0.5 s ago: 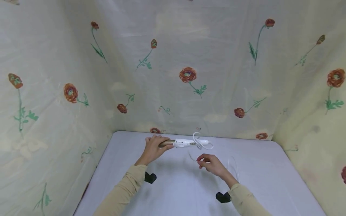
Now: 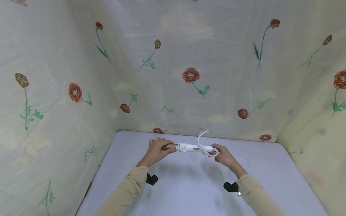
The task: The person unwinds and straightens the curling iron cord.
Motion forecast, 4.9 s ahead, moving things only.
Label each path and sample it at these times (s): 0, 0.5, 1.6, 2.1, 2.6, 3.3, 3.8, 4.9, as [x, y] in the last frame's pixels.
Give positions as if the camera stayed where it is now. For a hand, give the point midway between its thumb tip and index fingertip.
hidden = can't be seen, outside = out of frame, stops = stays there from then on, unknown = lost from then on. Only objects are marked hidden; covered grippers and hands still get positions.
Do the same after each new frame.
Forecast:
white and gold curling iron with cord: [186, 148] [186, 147] [184, 141] [185, 142] [184, 141] [183, 139] [183, 143] [185, 147]
left hand: [182, 145] [182, 145] [181, 140] [181, 140] [180, 138] [179, 138] [179, 142] [181, 144]
right hand: [213, 148] [218, 139] [206, 159] [198, 148] [199, 150] [198, 157] [204, 156] [215, 139]

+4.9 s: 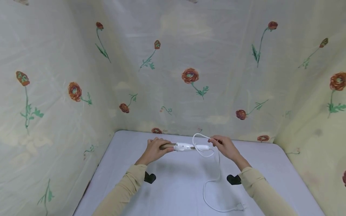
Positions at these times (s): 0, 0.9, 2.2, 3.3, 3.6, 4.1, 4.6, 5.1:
white and gold curling iron with cord: [183, 147] [182, 142] [186, 142] [185, 152] [184, 144] [184, 138] [185, 142] [189, 148]
left hand: [180, 144] [179, 140] [183, 141] [182, 149] [181, 143] [182, 137] [184, 140] [187, 145]
right hand: [213, 139] [213, 144] [212, 159] [220, 140] [218, 152] [213, 174] [213, 177] [211, 176]

